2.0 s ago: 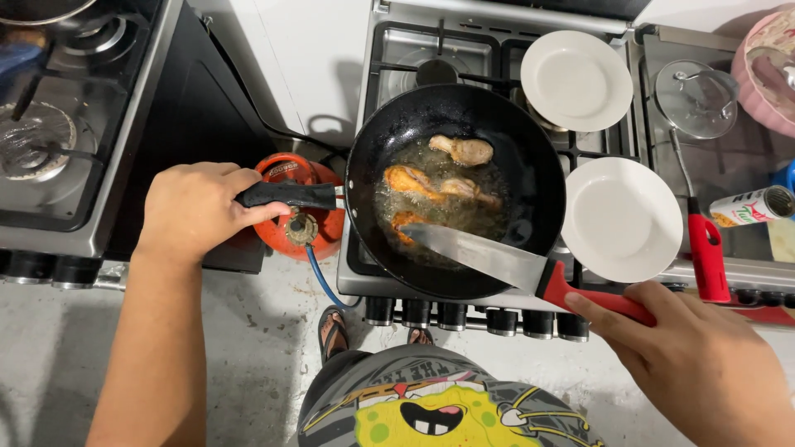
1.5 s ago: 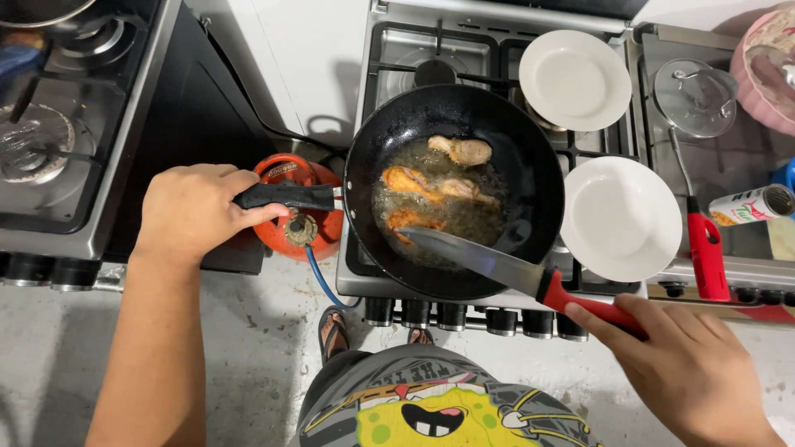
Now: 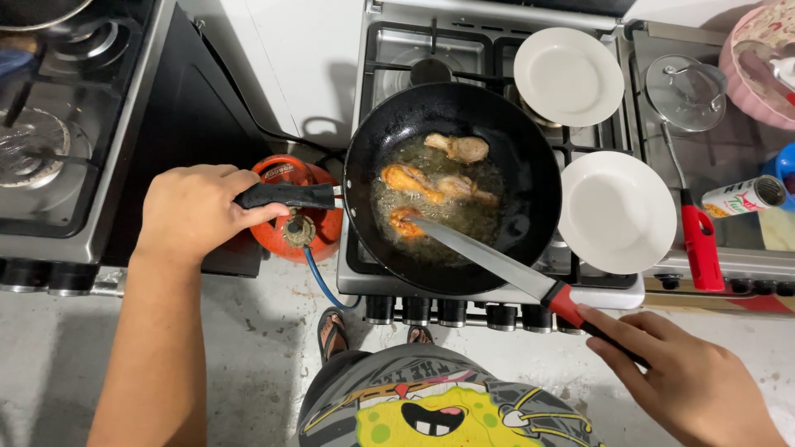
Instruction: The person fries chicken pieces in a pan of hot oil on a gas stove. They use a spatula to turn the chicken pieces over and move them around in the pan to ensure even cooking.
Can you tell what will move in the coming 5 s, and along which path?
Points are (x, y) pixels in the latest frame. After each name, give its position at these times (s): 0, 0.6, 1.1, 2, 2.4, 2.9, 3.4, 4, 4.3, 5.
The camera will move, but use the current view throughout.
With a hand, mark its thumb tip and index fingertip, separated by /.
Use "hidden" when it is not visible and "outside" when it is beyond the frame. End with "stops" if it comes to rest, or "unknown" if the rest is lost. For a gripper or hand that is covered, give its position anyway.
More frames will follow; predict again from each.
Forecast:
large knife with red and black handle: (534, 283) (515, 289) (550, 291) (544, 263) (554, 279) (570, 291) (550, 285) (526, 297) (548, 305) (548, 284)
golden chicken drumstick: (406, 223) (402, 222) (407, 224) (418, 208) (416, 224) (420, 230) (404, 226) (390, 227) (404, 230) (410, 226)
right hand: (601, 351)/(591, 312) (578, 354)/(565, 318) (614, 355)/(610, 313) (610, 326)/(605, 288) (617, 332)/(613, 299) (634, 348)/(623, 308) (609, 345)/(602, 307) (598, 363)/(577, 320) (620, 366)/(596, 324) (608, 337)/(600, 300)

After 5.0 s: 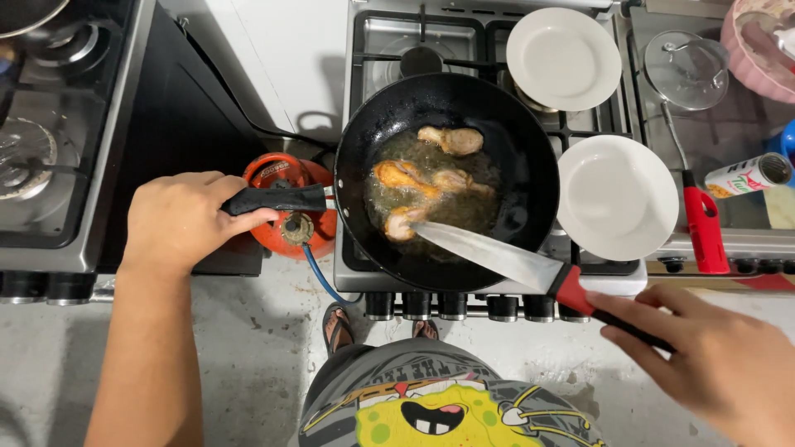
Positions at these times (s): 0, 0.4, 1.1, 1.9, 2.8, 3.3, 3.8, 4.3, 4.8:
large knife with red and black handle: (547, 276) (527, 218) (514, 219) (544, 230) (546, 278) (559, 294) (557, 270) (570, 265) (554, 259)
right hand: (608, 327)/(600, 290) (593, 235)/(573, 214) (572, 226)/(553, 215) (621, 261)/(598, 227) (615, 324)/(597, 276) (632, 347)/(611, 297) (618, 315)/(606, 276) (635, 315)/(622, 267) (617, 302)/(596, 257)

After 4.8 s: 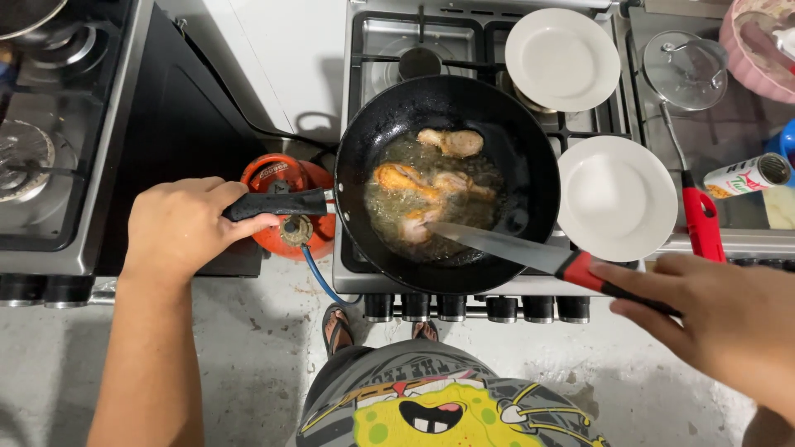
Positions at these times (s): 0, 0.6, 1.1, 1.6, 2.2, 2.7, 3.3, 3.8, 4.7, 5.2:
large knife with red and black handle: (556, 261) (544, 235) (539, 214) (559, 236) (567, 249) (584, 280) (602, 277) (560, 260) (587, 162) (558, 143)
golden chicken drumstick: (419, 225) (415, 224) (413, 208) (426, 219) (430, 220) (439, 246) (422, 229) stops
right hand: (620, 305)/(598, 259) (607, 259)/(592, 232) (609, 227)/(606, 223) (622, 262)/(614, 233) (629, 274)/(631, 250) (637, 306)/(648, 277) (673, 323)/(674, 289) (620, 288)/(634, 268) (652, 180)/(651, 150) (614, 148)/(613, 132)

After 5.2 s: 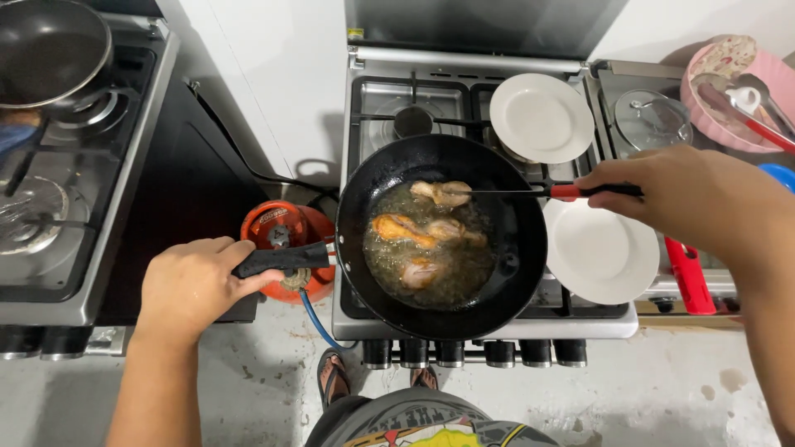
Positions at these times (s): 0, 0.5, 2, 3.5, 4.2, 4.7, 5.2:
large knife with red and black handle: (544, 192) (561, 202) (574, 213) (555, 218) (542, 217) (516, 192) (470, 177)
pale chicken drumstick: (445, 194) (445, 194) (458, 207) (452, 207) stops
right hand: (594, 198)/(592, 183) (613, 214)/(609, 202) (637, 228)/(647, 198) (618, 233)/(628, 212) (597, 229)/(603, 218) (555, 185)/(570, 171) (483, 155)/(498, 145)

